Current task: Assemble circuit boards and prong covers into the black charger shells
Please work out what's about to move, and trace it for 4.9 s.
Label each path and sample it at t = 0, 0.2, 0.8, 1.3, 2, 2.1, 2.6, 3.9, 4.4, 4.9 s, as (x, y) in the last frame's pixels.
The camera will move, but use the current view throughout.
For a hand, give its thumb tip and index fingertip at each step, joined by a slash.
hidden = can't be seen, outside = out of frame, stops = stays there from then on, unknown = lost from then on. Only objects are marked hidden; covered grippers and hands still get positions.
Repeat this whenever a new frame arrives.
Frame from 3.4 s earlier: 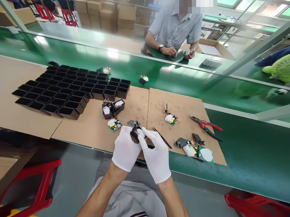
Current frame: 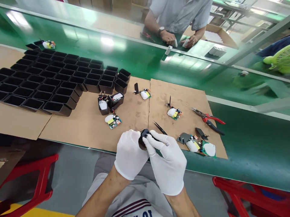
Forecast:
black charger shell with board and prong cover: (145, 139) (144, 136) (142, 141) (141, 139) (144, 139) (144, 139) (143, 138) (146, 135) (140, 136) (170, 141)
left hand: (141, 135)/(142, 140) (141, 134)/(142, 140) (137, 137)/(139, 140) (138, 137)/(138, 141) (135, 141)/(138, 142) (138, 137)/(136, 144) (138, 133)/(134, 143) (135, 138)/(144, 129) (121, 127)/(127, 121) (125, 132)/(129, 127)
right hand: (149, 139)/(147, 137) (148, 137)/(146, 136) (145, 145)/(143, 136) (146, 144)/(140, 135) (145, 144)/(143, 139) (144, 145)/(143, 139) (144, 143)/(142, 137) (145, 139)/(144, 134) (144, 138)/(142, 133) (176, 143)/(162, 133)

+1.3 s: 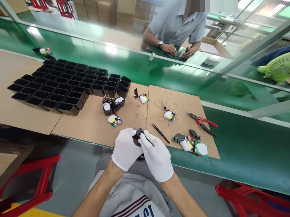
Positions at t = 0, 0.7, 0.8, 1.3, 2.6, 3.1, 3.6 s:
black charger shell with board and prong cover: (139, 136) (141, 136) (140, 135) (140, 135) (142, 133) (138, 134) (161, 136)
left hand: (136, 136)/(136, 139) (133, 138)/(136, 139) (136, 134)/(134, 140) (135, 131)/(132, 139) (133, 135)/(141, 127) (121, 125)/(126, 121) (124, 129)/(128, 126)
right hand: (142, 141)/(137, 133) (142, 141)/(140, 135) (141, 142)/(140, 136) (141, 140)/(139, 134) (142, 136)/(141, 131) (141, 136)/(140, 131) (165, 137)/(155, 130)

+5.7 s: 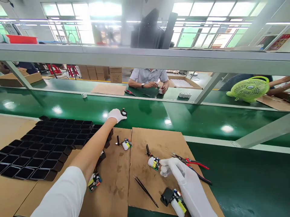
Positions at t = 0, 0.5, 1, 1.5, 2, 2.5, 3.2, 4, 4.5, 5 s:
black charger shell with board and prong cover: (124, 113) (119, 113) (113, 113) (100, 113) stops
circuit board with black prong cover: (94, 181) (94, 181) (94, 181) (94, 181) (106, 177) (139, 191) outside outside outside outside
black charger shell: (107, 142) (107, 142) (107, 142) (107, 142) (107, 142) (104, 139) (125, 199) outside outside outside
left hand: (125, 115)/(122, 113) (120, 114)/(119, 111) (116, 113)/(115, 110) (62, 159)/(68, 162) (64, 190)/(69, 185) (102, 143)/(100, 142) (124, 215)/(123, 190) outside/(127, 198) outside/(129, 200) outside/(129, 200)
right hand: (167, 158)/(165, 173) (177, 163)/(171, 172) (190, 171)/(182, 175) (125, 181)/(126, 188) (93, 182)/(99, 180) (133, 198)/(135, 179) outside/(163, 205) unknown

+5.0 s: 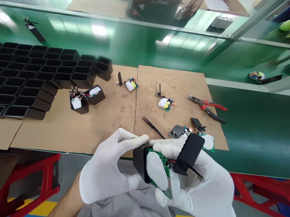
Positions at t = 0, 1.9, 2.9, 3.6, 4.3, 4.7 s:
circuit board with black prong cover: (159, 170) (158, 171) hidden (150, 164) (140, 160) (132, 156)
black charger shell: (142, 163) (143, 163) (142, 163) (141, 160) (139, 156) (135, 151)
left hand: (138, 165)/(149, 138) (138, 169)/(149, 141) (139, 169)/(149, 141) (138, 166)/(147, 138) (138, 164)/(145, 142) (130, 165)/(135, 143)
right hand: (152, 193)/(158, 148) (157, 199)/(156, 146) unknown

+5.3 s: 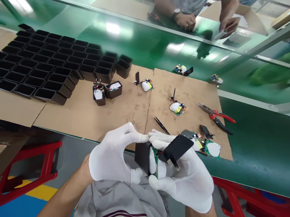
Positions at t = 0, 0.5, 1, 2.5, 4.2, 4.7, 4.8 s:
circuit board with black prong cover: (155, 160) (153, 156) (156, 155) (157, 168) (141, 122) stops
black charger shell: (143, 157) (145, 153) (150, 153) (141, 164) hidden (127, 128) (127, 130)
circuit board with black prong cover: (217, 80) (217, 80) (217, 80) (217, 80) (158, 56) (160, 96) (158, 98)
left hand: (141, 164)/(149, 142) (150, 165)/(154, 143) (151, 157)/(160, 141) (137, 169)/(145, 150) unknown
right hand: (145, 181)/(154, 143) (142, 166)/(151, 147) (173, 162)/(165, 148) (149, 188)/(156, 149) (151, 50)/(156, 47) (166, 106)/(154, 100) (160, 103)/(159, 98)

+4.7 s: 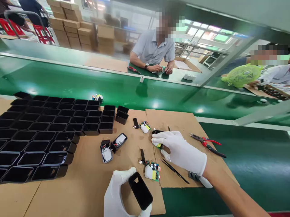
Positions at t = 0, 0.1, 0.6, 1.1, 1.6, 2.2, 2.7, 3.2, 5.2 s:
black charger shell: (140, 190) (142, 193) (154, 207) outside outside outside outside outside (166, 185)
circuit board with black prong cover: (158, 140) (157, 143) (173, 157) hidden hidden hidden hidden hidden (168, 178)
left hand: (138, 197)/(131, 172) (139, 198)/(132, 172) outside/(153, 184) outside outside outside outside outside outside
right hand: (167, 150)/(154, 146) (161, 148)/(158, 143) (163, 162)/(165, 148) unknown

